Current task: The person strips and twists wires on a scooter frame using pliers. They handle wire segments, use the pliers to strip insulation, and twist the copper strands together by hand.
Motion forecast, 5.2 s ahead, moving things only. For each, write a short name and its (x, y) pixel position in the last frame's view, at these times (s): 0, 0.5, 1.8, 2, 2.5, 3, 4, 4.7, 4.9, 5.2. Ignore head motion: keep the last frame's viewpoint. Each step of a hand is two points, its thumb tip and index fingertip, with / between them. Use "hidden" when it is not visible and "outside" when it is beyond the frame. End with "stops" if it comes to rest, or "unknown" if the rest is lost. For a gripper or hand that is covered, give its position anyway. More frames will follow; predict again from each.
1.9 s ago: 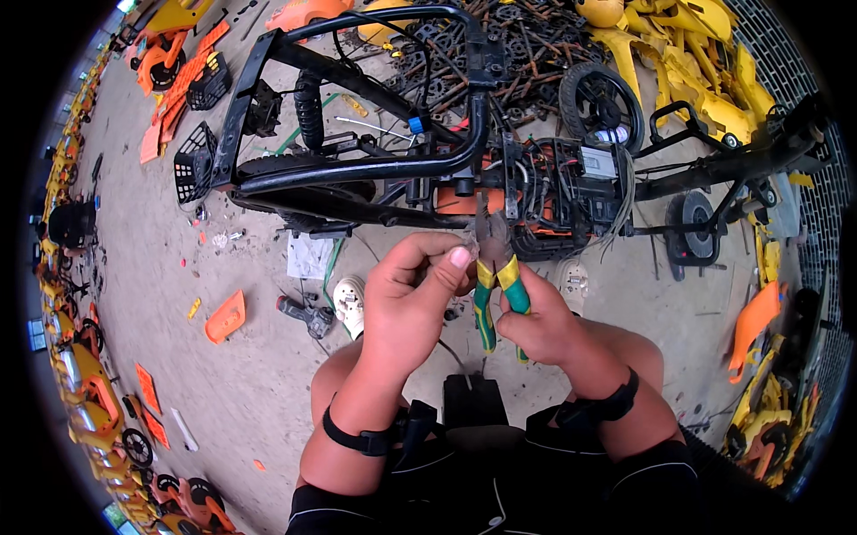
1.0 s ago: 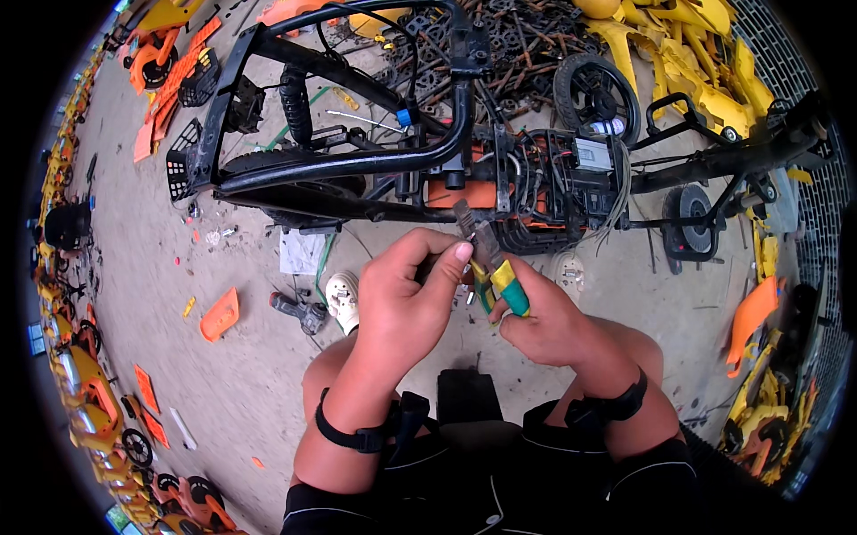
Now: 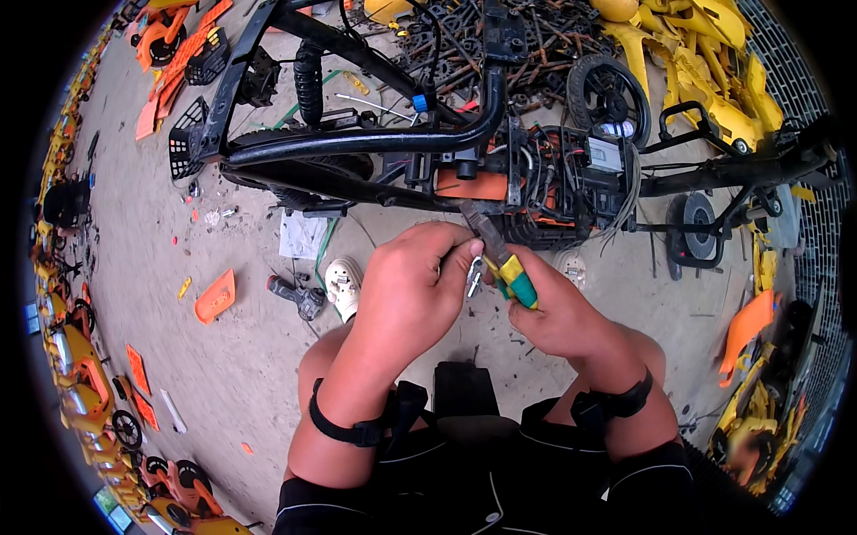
pliers with green and yellow handles: (502, 262) (510, 261) (530, 275) (517, 279) (514, 286) (513, 283) (518, 279) (522, 286) stops
thin grey sheathed wire: (481, 242) (493, 245) (456, 250) (491, 261) (496, 265) (496, 262) (500, 267) (499, 276) (499, 278) (500, 285)
left hand: (476, 247)/(469, 241) (492, 253)/(484, 255) (447, 257)/(447, 259) (480, 266)/(477, 269) (493, 276)/(484, 280) (499, 275)/(489, 278) (495, 276)/(487, 288) (491, 286)/(484, 295) (493, 290)/(484, 296) (495, 297)/(489, 305)
right hand: (506, 307)/(495, 254) (494, 302)/(492, 271) (524, 311)/(504, 268) (502, 323)/(487, 272) (505, 332)/(491, 281) (512, 325)/(497, 278) (517, 317)/(500, 292) (522, 323)/(503, 296) (526, 327)/(505, 293) (527, 328)/(508, 300)

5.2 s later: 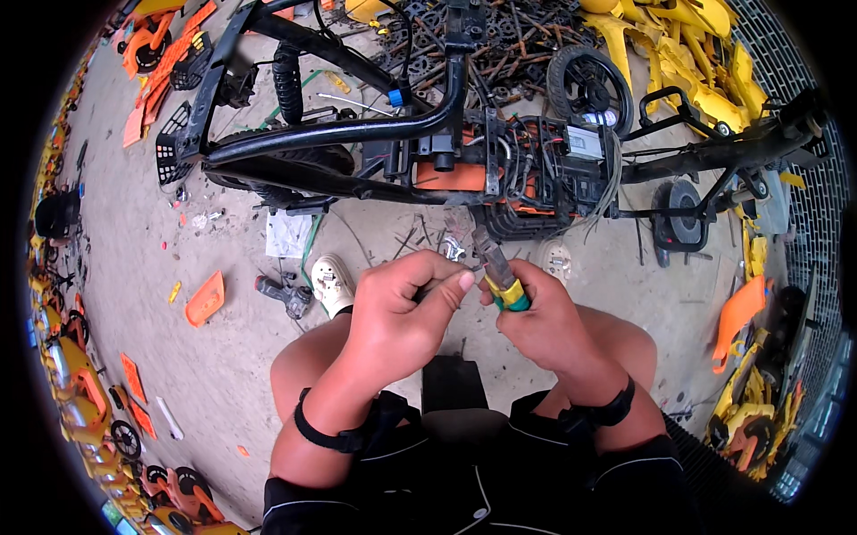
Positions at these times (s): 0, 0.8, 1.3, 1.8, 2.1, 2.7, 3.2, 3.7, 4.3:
pliers with green and yellow handles: (501, 276) (508, 283) (540, 234) (545, 222) (538, 230) (502, 239) (484, 246) (477, 250) (488, 256)
thin grey sheathed wire: (474, 270) (476, 280) (472, 236) (462, 242) (446, 273) (451, 253) (466, 234) (457, 236) (472, 251)
left hand: (467, 281)/(462, 289) (470, 292)/(463, 293) (446, 277)/(449, 289) (399, 291)/(392, 298) (367, 342)/(356, 347) (444, 298)/(433, 269) (464, 243)/(464, 241) (456, 241)/(451, 245) (466, 258)/(460, 257)
right hand: (504, 314)/(484, 286) (511, 319)/(497, 291) (529, 264)/(521, 239) (538, 247)/(532, 225) (543, 264)/(533, 239) (511, 264)/(506, 229) (484, 288)/(467, 259) (478, 289)/(463, 253) (460, 271)/(464, 262)

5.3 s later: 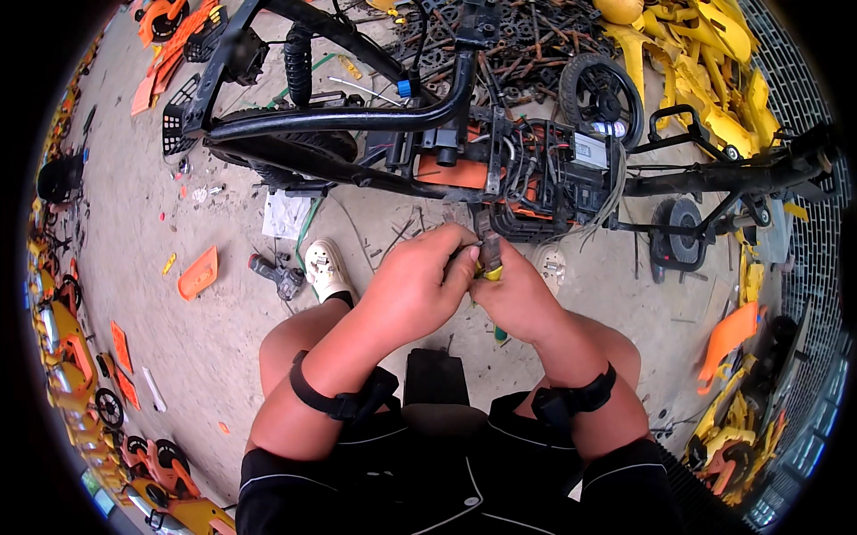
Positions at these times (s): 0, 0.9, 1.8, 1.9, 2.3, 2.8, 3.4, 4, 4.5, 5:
thin grey sheathed wire: (477, 245) (474, 251) (461, 252) (471, 252) (477, 253) (476, 250) (474, 250) (473, 259) (474, 263) (478, 266)
left hand: (473, 255)/(469, 249) (470, 263)/(459, 264) (452, 260)/(450, 263) (465, 262)/(463, 261) (470, 263)/(466, 264) (469, 259)/(463, 258) (469, 258)/(465, 257) (466, 268)/(462, 270) stops
right hand: (467, 281)/(464, 247) (460, 261)/(462, 252) (464, 282)/(466, 266) (461, 290)/(457, 265) (459, 287)/(455, 264) (459, 271)/(468, 255) (462, 261)/(472, 254) (462, 268)/(471, 264) (464, 270)/(476, 268) (471, 269)/(481, 267)

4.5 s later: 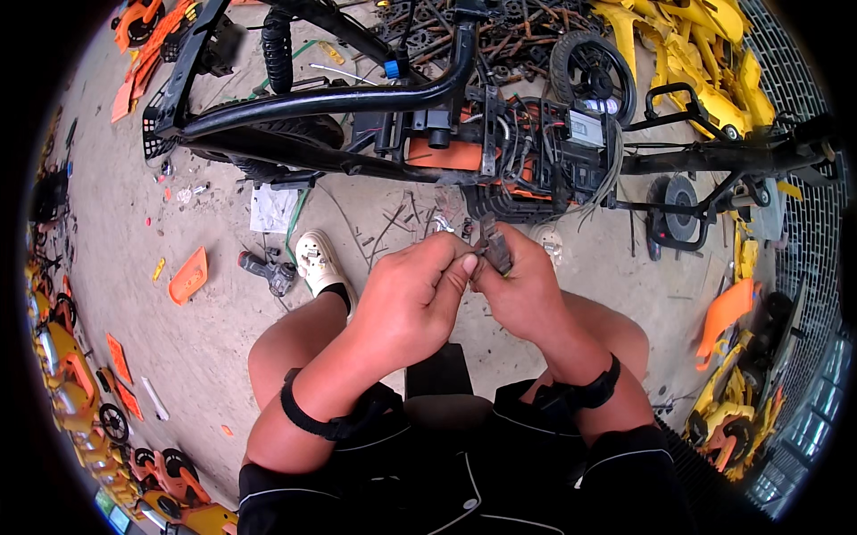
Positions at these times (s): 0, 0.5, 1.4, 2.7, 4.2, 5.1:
pliers with green and yellow handles: (498, 253) (503, 254) (526, 245) (653, 252) (485, 202) (568, 188)
thin grey sheathed wire: (477, 251) (481, 254) (462, 267) (373, 257) (473, 210) hidden
thin red wire: hidden hidden (494, 251) (612, 199) hidden hidden
left hand: (470, 262)/(465, 265) (474, 263)/(467, 267) (457, 279)/(450, 284) (360, 264)/(368, 268) (475, 214)/(469, 211) (365, 221)/(381, 199)
right hand: (465, 258)/(477, 256) (473, 256)/(483, 254) (489, 246)/(503, 249) (653, 211)/(652, 227) (483, 218)/(503, 206) (547, 201)/(565, 199)

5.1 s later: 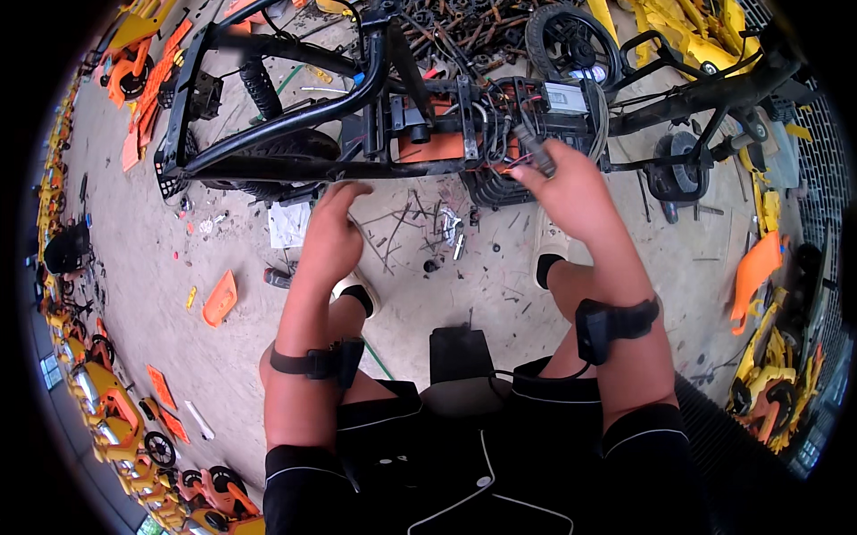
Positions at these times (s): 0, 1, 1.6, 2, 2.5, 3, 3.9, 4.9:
pliers with green and yellow handles: (538, 155) (454, 201) (469, 211) (471, 208) (458, 230) (463, 232) (454, 213) (472, 205)
thin grey sheathed wire: hidden (437, 208) (422, 179) (414, 168) (419, 176) (428, 201) (430, 206) (404, 180)
left hand: (356, 219)/(369, 198) (434, 209)/(436, 210) (415, 188)/(419, 192) (406, 177)/(413, 177) (414, 182)/(416, 172) (440, 209)/(424, 195) (427, 211)/(429, 218) (391, 193)/(402, 204)
right hand: (518, 172)/(539, 167) (439, 224)/(463, 202) (447, 219)/(443, 197) (450, 223)/(438, 219) (451, 259)/(442, 235) (459, 263)/(441, 236) (454, 234)/(452, 228) (467, 229)/(455, 212)

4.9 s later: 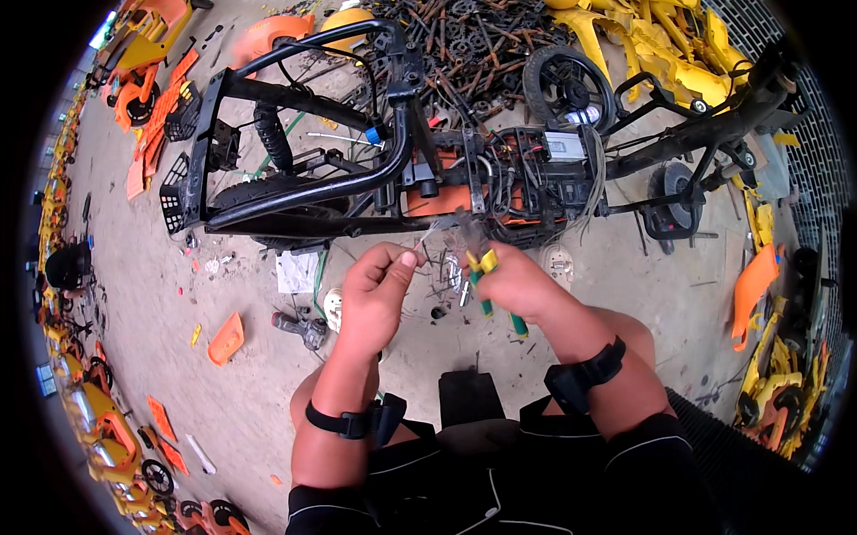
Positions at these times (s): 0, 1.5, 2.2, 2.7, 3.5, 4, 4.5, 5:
pliers with green and yellow handles: (482, 259) (464, 273) (473, 269) (461, 279) (460, 279) (567, 216) (463, 280) (464, 280)
thin grey sheathed wire: (422, 241) (440, 262) (430, 253) (445, 258) (438, 272) (417, 268) (435, 260) (442, 266)
left hand: (410, 254)/(420, 263) (442, 272)/(444, 282) (418, 270)/(424, 278) (435, 271)/(434, 281) (436, 281)/(437, 287) (405, 279)/(412, 286) (430, 266)/(433, 273) (443, 274)/(438, 283)
right hand: (478, 282)/(466, 266) (466, 295)/(459, 284) (475, 297)/(463, 275) (461, 308)/(448, 287) (460, 299)/(453, 294) (542, 222)/(542, 203) (458, 316)/(440, 290) (464, 305)/(454, 288)

